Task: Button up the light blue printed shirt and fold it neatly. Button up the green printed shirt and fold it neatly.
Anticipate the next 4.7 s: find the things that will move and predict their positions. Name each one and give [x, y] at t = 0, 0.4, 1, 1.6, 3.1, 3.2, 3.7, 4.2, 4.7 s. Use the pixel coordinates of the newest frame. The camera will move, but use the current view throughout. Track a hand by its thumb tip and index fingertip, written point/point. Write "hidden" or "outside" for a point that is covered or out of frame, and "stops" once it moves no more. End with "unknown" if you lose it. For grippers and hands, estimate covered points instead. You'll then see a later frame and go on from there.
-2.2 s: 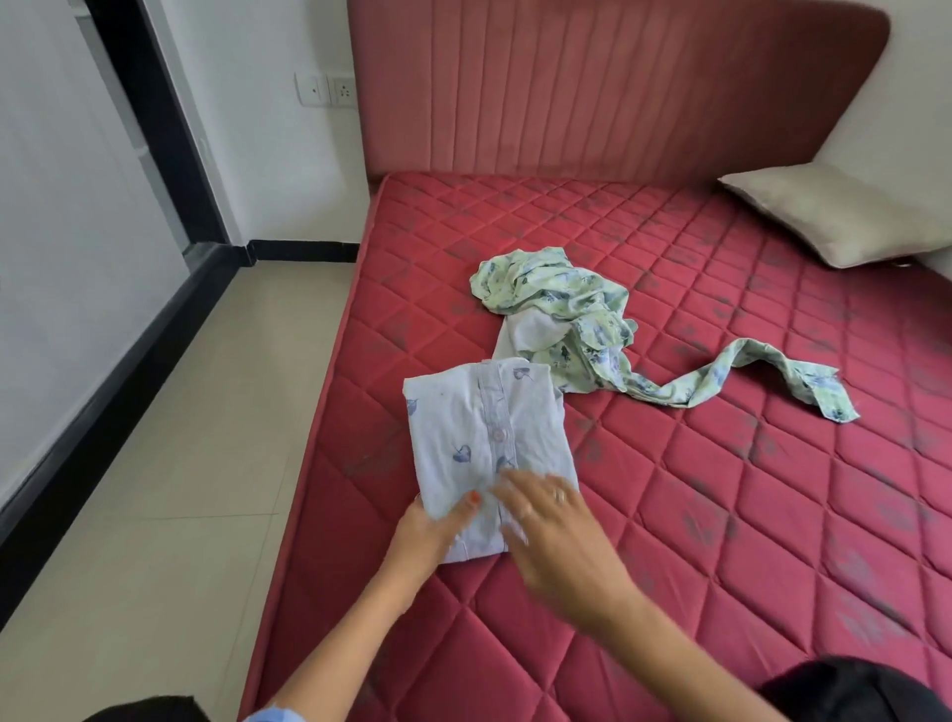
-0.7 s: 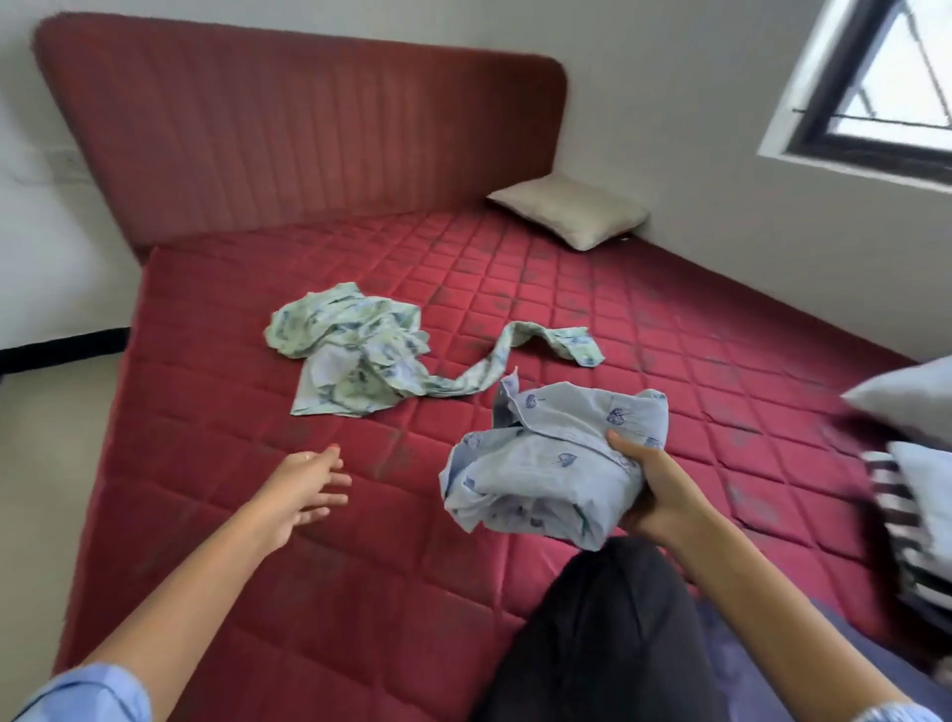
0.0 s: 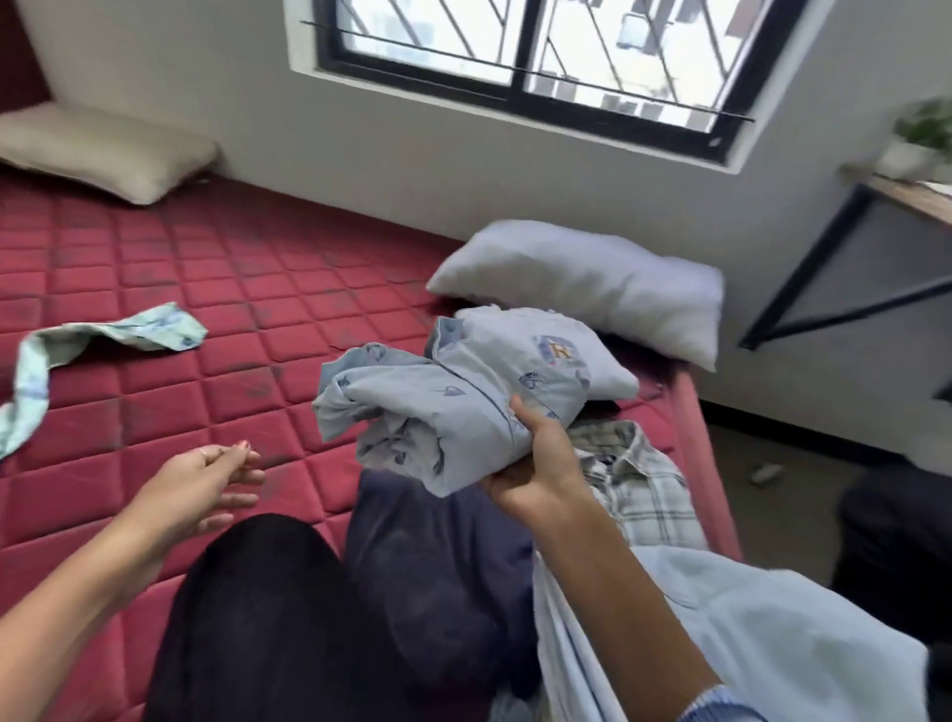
light blue printed shirt: [454, 402] [632, 427] [628, 457] [610, 482] hidden hidden hidden hidden hidden
green floral printed shirt: [59, 350] [59, 350] [59, 350] [59, 350] outside outside outside outside outside
left hand: [245, 442]/[261, 461] [310, 471]/[324, 491] [336, 456]/[349, 475] [252, 454]/[269, 471] outside outside unknown
right hand: [497, 394]/[480, 396] [657, 451]/[638, 449] [631, 490]/[627, 475] [373, 487]/[368, 484] outside outside unknown

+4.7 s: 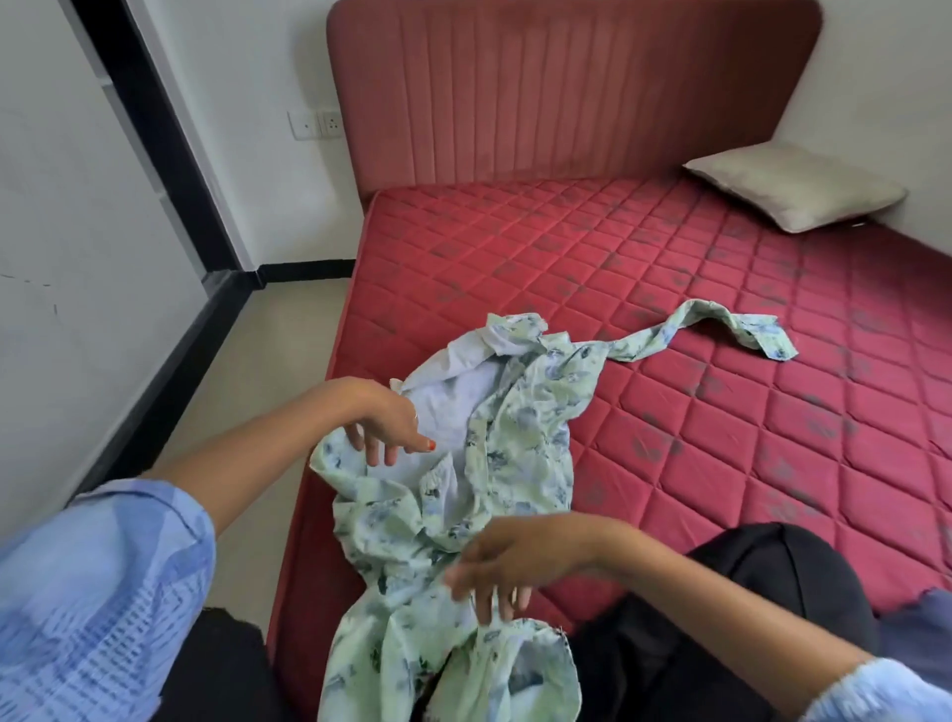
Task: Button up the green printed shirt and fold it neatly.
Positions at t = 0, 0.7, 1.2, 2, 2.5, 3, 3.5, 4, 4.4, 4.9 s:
green floral printed shirt: [469, 476] [463, 488] [475, 456] outside outside outside outside outside outside hidden
left hand: [435, 442]/[406, 453] [434, 437]/[457, 430] [520, 426]/[524, 434] outside unknown
right hand: [442, 572]/[459, 596] [480, 530]/[477, 526] [521, 426]/[551, 453] unknown

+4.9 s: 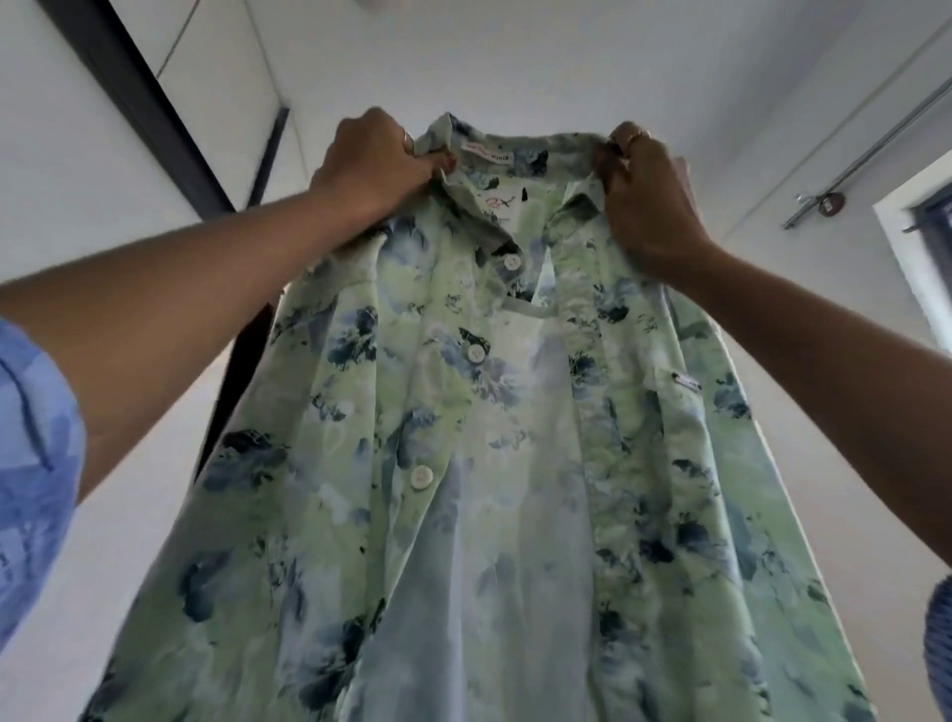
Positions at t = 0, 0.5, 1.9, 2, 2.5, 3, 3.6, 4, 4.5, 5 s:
green floral printed shirt: [483, 447] [417, 719] outside outside outside outside outside outside outside outside
left hand: [457, 152]/[403, 173] [397, 432]/[359, 431] outside outside outside outside outside outside outside outside
right hand: [604, 143]/[588, 161] [523, 410]/[527, 428] outside outside outside outside outside outside outside outside

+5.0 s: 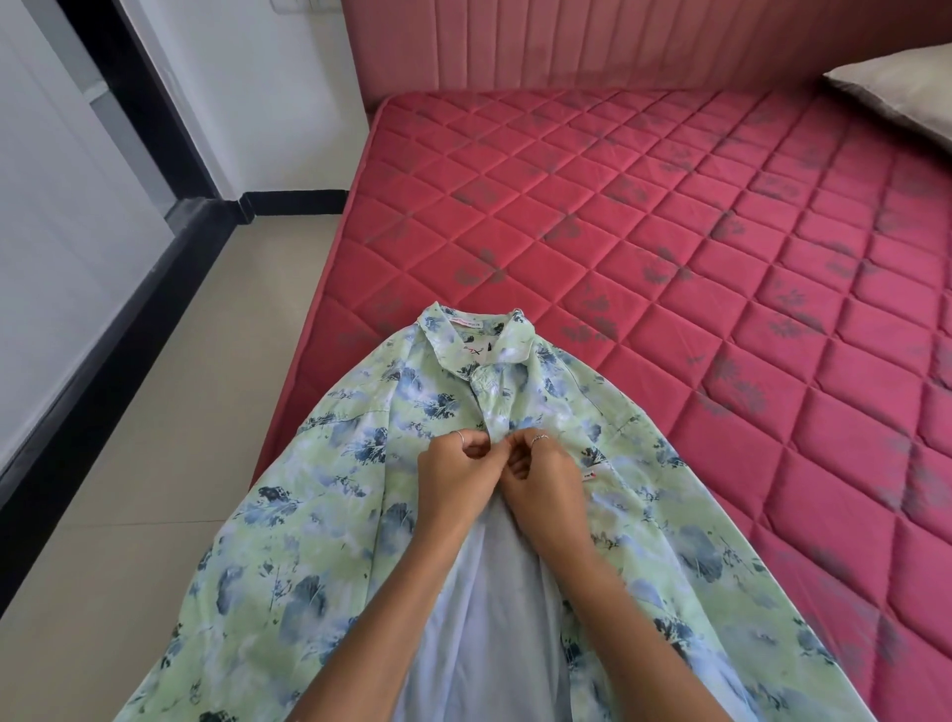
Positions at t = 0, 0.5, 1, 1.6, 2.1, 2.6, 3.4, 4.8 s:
green floral printed shirt: [491, 533] [489, 532] [494, 534] [487, 530] [491, 558] [502, 581] [542, 588] [533, 581]
left hand: [503, 438]/[502, 455] [492, 442]/[486, 439] [489, 450]/[481, 442] [483, 456]/[468, 446] [444, 476]/[460, 465] [492, 533]/[483, 515] [509, 530]/[515, 534] [509, 515]/[526, 507]
right hand: [500, 457]/[500, 454] [498, 451]/[501, 450] [501, 453]/[500, 458] [503, 449]/[499, 462] [553, 462]/[542, 459] [557, 509]/[551, 528] [556, 521]/[560, 532] [530, 520]/[524, 530]

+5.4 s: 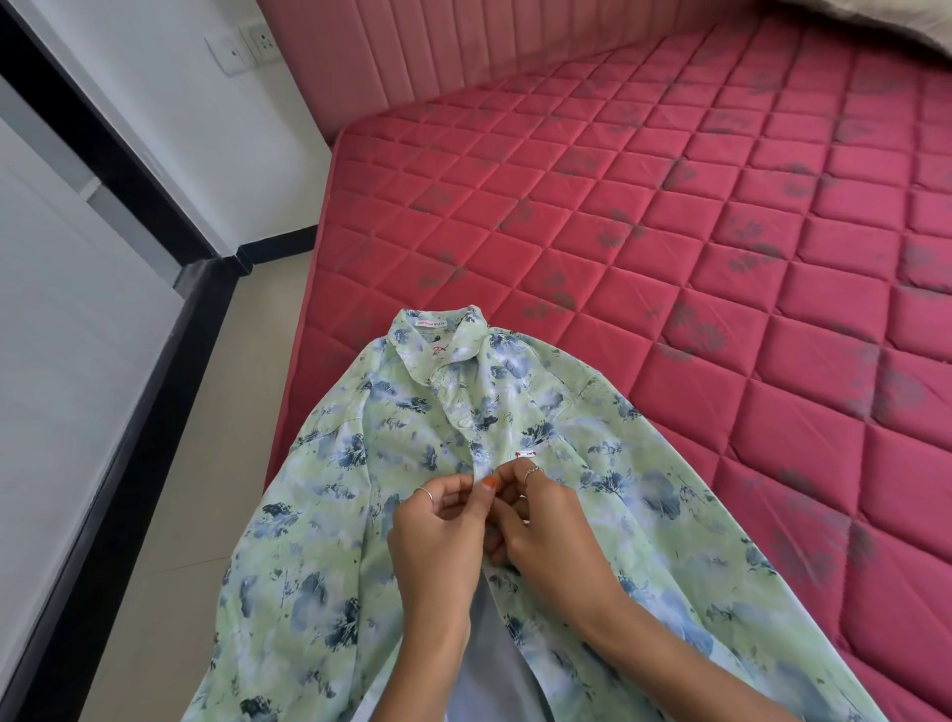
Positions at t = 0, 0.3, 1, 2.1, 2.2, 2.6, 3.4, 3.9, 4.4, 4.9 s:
green floral printed shirt: [494, 533] [495, 531] [488, 541] [477, 634] [482, 638] [489, 650] [494, 660] [493, 646] [490, 650] [486, 650]
left hand: [488, 477]/[484, 478] [473, 480]/[476, 481] [467, 483]/[448, 488] [464, 603]/[447, 616] [477, 613]/[471, 587] [485, 624]/[490, 596] [487, 617]/[484, 624] [477, 622]/[487, 618] [472, 619]/[483, 618] [461, 616]/[476, 615]
right hand: [494, 497]/[486, 501] [487, 490]/[482, 501] [483, 487]/[483, 495] [527, 604]/[553, 625] [523, 614]/[533, 634] [504, 636]/[499, 652] [502, 628]/[510, 659] [489, 628]/[510, 644] [493, 619]/[494, 635] [486, 618]/[479, 643]

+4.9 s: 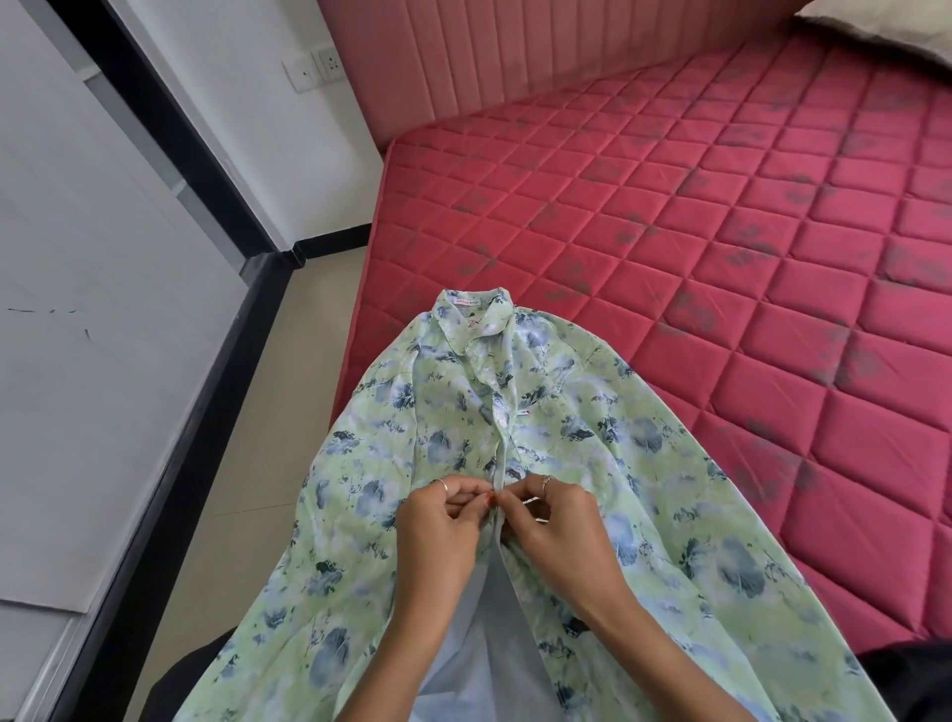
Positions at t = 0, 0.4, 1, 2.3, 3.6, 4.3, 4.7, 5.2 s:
green floral printed shirt: [501, 514] [503, 514] [506, 511] [500, 559] [491, 621] stops
left hand: [484, 494]/[495, 488] [489, 498]/[494, 478] [497, 496]/[478, 490] [474, 596]/[499, 592] [486, 593]/[499, 587] [500, 617]/[510, 611] [494, 614]/[500, 604] [488, 606]/[494, 596]
right hand: [503, 491]/[496, 508] [510, 500]/[502, 510] [509, 492]/[515, 510] [522, 611]/[536, 571] [520, 607]/[529, 608] [512, 624]/[520, 634] [509, 615]/[525, 628] [492, 607]/[497, 621]

